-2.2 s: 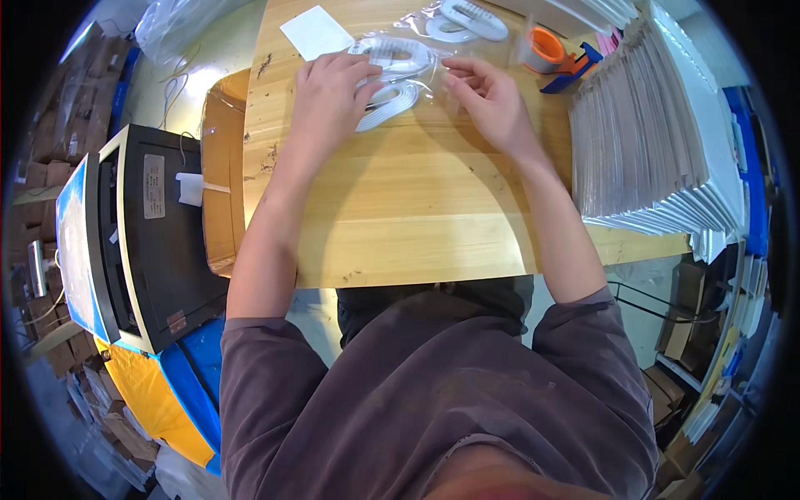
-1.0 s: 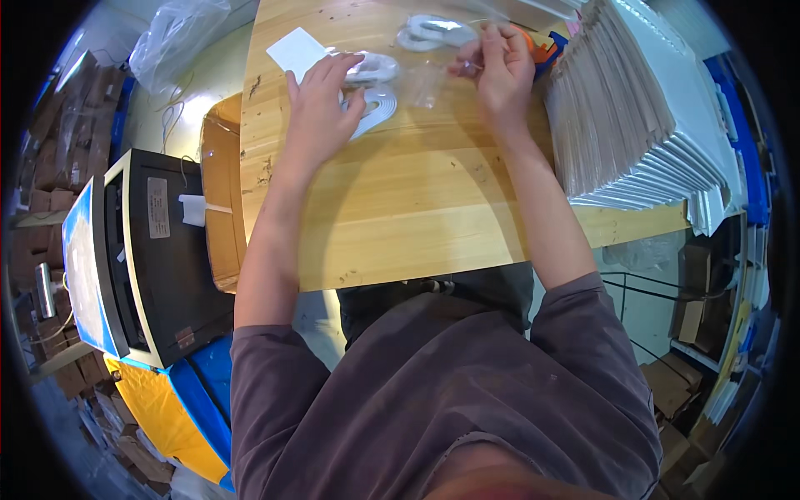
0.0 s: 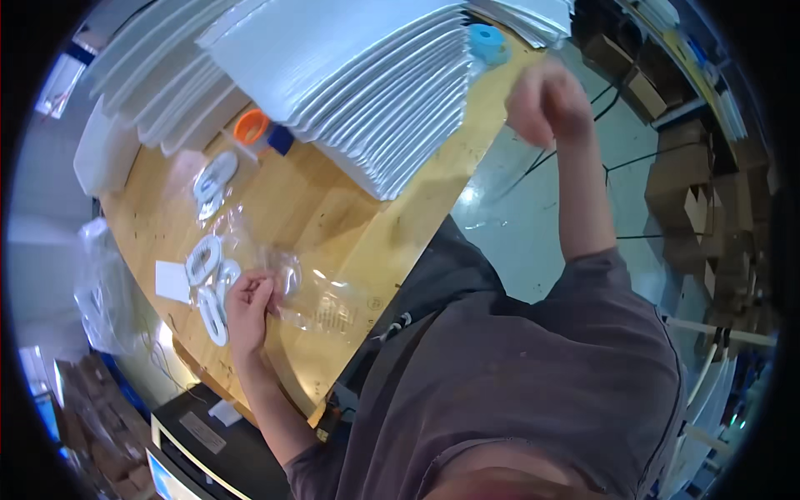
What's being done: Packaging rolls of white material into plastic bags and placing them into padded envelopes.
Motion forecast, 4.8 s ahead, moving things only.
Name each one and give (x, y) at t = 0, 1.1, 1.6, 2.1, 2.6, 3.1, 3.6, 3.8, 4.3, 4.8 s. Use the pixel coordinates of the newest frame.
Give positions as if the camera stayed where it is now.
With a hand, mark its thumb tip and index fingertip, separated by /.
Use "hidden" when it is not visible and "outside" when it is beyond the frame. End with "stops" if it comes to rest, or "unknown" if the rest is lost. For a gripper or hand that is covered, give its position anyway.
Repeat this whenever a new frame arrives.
white oval roll: (228, 280) (228, 280) (228, 280) (228, 280) (228, 280) (228, 280) (228, 280) (228, 280) (211, 288) (246, 300)
clear plastic bag: (315, 297) (309, 303) (308, 318) (295, 292) (326, 332) (269, 293) (336, 349) (331, 351) (329, 344) (320, 341)
left hand: (271, 287)/(271, 280) (280, 292)/(283, 291) (281, 285)/(283, 289) (261, 285)/(259, 276) (309, 291)/(299, 267) (243, 273)/(226, 251) (319, 332)/(315, 323) (319, 319)/(312, 315) (312, 312)/(308, 306) (305, 310)/(301, 306)
right hand: (553, 105)/(527, 118) outside (306, 313)/(267, 305) (269, 272)/(262, 259) (343, 290)/(339, 281) (261, 262)/(280, 259) (262, 288)/(238, 276) (246, 292)/(213, 266) (244, 294)/(204, 256) (268, 268)/(249, 259)

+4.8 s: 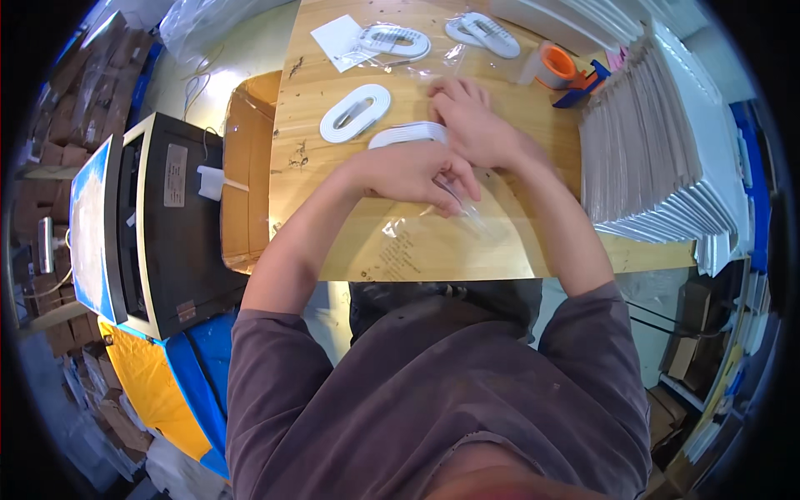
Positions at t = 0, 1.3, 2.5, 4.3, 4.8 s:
white oval roll: (409, 136) (467, 110) (435, 162) hidden hidden
white oval roll: (491, 34) (491, 34) hidden hidden (490, 124)
clear plastic bag: (419, 237) (432, 191) (434, 171) hidden hidden
left hand: (454, 207)/(456, 201) (456, 124)/(451, 116) (446, 109)/(444, 111) (491, 14)/outside (473, 122)/(485, 105)
right hand: (440, 139)/(438, 115) (482, 89)/(487, 71) (465, 116)/(459, 118) unknown

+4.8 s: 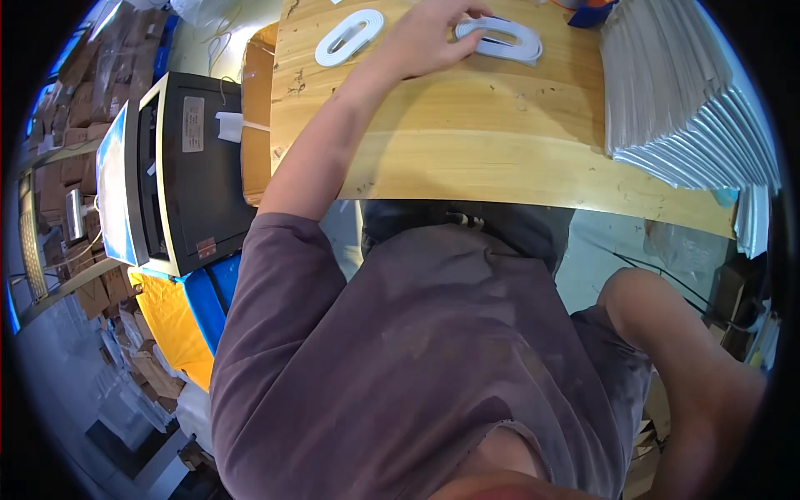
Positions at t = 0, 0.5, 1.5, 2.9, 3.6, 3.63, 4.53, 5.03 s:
white oval roll: (499, 39) (501, 37) (501, 37) (497, 32) outside outside outside outside
clear plastic bag: hidden hidden (696, 71) (442, 26) (445, 74) (446, 76) (435, 91) (439, 88)
left hand: (479, 36)/(491, 19) (444, 18)/outside (447, 24)/(451, 13) outside (427, 16)/(429, 10) (431, 17)/(433, 11) (430, 6)/outside (427, 2)/outside

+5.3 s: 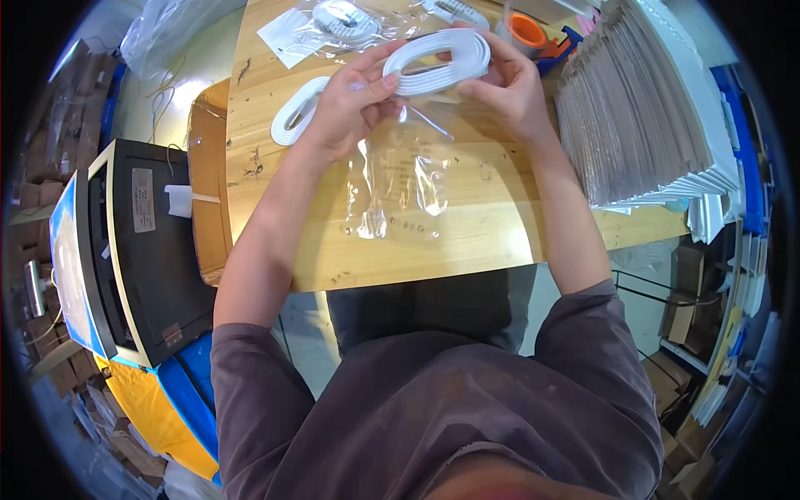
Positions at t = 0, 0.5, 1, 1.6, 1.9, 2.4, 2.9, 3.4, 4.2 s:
white oval roll: (436, 61) (457, 67) (437, 69) (445, 74) (446, 73) (478, 58) (468, 46) (467, 43) (458, 64)
clear plastic bag: (399, 172) (409, 167) (425, 156) (422, 160) (420, 157) (420, 162) (396, 173) (434, 149) (428, 165)
left hand: (394, 80)/(401, 49) (415, 86)/(405, 41) (411, 72)/(413, 42) (428, 77)/(433, 48) (426, 84)/(429, 50) (400, 107)/(401, 88) (412, 107)/(409, 113) (417, 112)/(403, 104) (427, 116)/(404, 101)
right hand: (454, 89)/(459, 28) (443, 79)/(455, 34) (451, 60)/(449, 35) (467, 60)/(467, 46) (461, 65)/(465, 46) (485, 48)/(490, 27) (497, 37)/(492, 19) (494, 39)/(498, 15) (479, 54)/(477, 33)

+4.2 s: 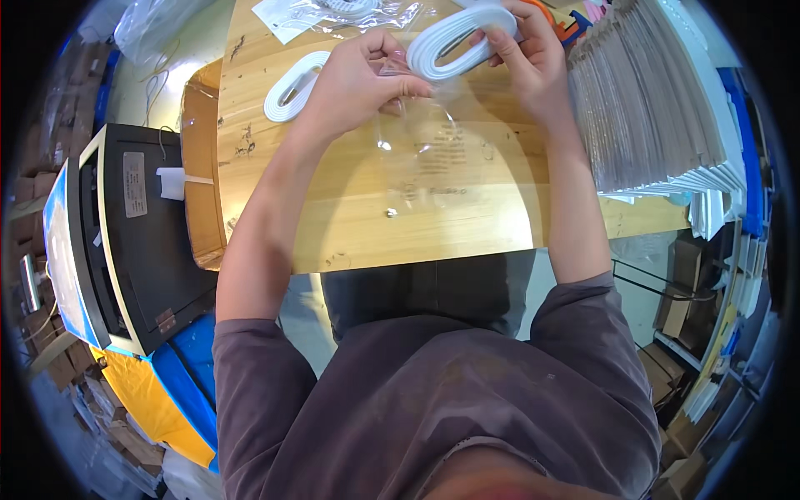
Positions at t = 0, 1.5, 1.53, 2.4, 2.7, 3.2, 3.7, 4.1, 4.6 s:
white oval roll: (295, 86) (295, 86) (295, 86) (295, 86) (295, 86) (295, 86) (295, 86) (295, 86) (313, 98)
white oval roll: (461, 41) (390, 144) (389, 143) (402, 139) (399, 134) (408, 122) (411, 142) (436, 90) outside
clear plastic bag: (428, 144) (385, 145) (384, 146) (401, 137) (398, 135) (407, 122) (410, 141) (436, 88) (473, 2)
small translucent paper slip: hidden (431, 73) (429, 67) (468, 32) (499, 24) hidden hidden hidden hidden
left hand: (428, 92)/(404, 77) (411, 60)/(409, 39) (408, 55)/(406, 37) (405, 58)/(401, 61) (396, 50)/(390, 57) (403, 48)/(403, 47) (419, 71)/(415, 77) (324, 19)/(321, 16) (336, 70)/(307, 65)
right hand: (484, 32)/(483, 10) (439, 97)/(430, 83) (437, 98)/(430, 85) (484, 23)/(478, 19) (498, 14)/(500, 9) (448, 55)/(443, 56) (441, 70)/(438, 75) (488, 32)/(471, 26) (477, 50)/(496, 22)

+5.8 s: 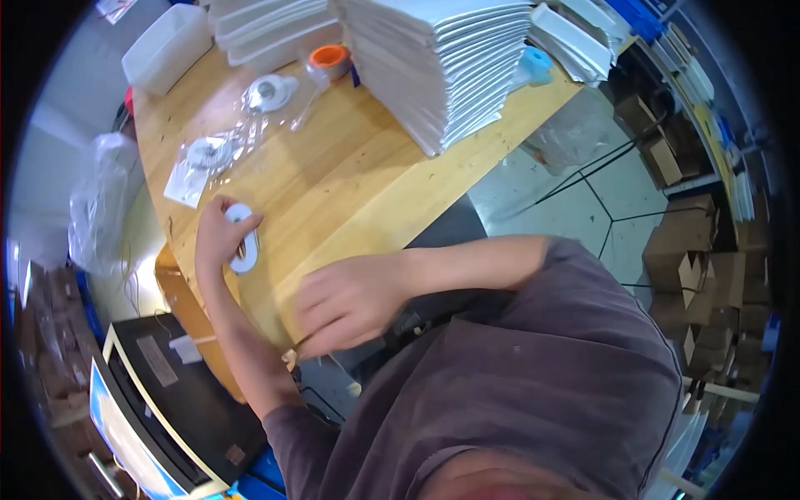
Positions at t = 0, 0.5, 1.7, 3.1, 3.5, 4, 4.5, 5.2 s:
white oval roll: (241, 237) (242, 247) (222, 170) (265, 138) (263, 133) (268, 130) (268, 125) (258, 166)
clear plastic bag: hidden hidden (301, 192) (299, 225) (293, 236) (304, 232) (327, 189) (342, 205)
left hand: (253, 220)/(235, 215) (236, 211)/(229, 216) (189, 181)/(196, 175) (249, 199)/(248, 196) (255, 197)/(257, 194) (257, 199)/(259, 196) (278, 194)/(271, 201) (297, 194)/(286, 192)
right hand: (321, 341)/(310, 342) (485, 45)/(488, 47) (335, 170)/(322, 166) (292, 123)/(284, 107) (288, 112)/(284, 103) (294, 104)/(288, 100) (298, 100)/(290, 93) (281, 135)/(270, 117)

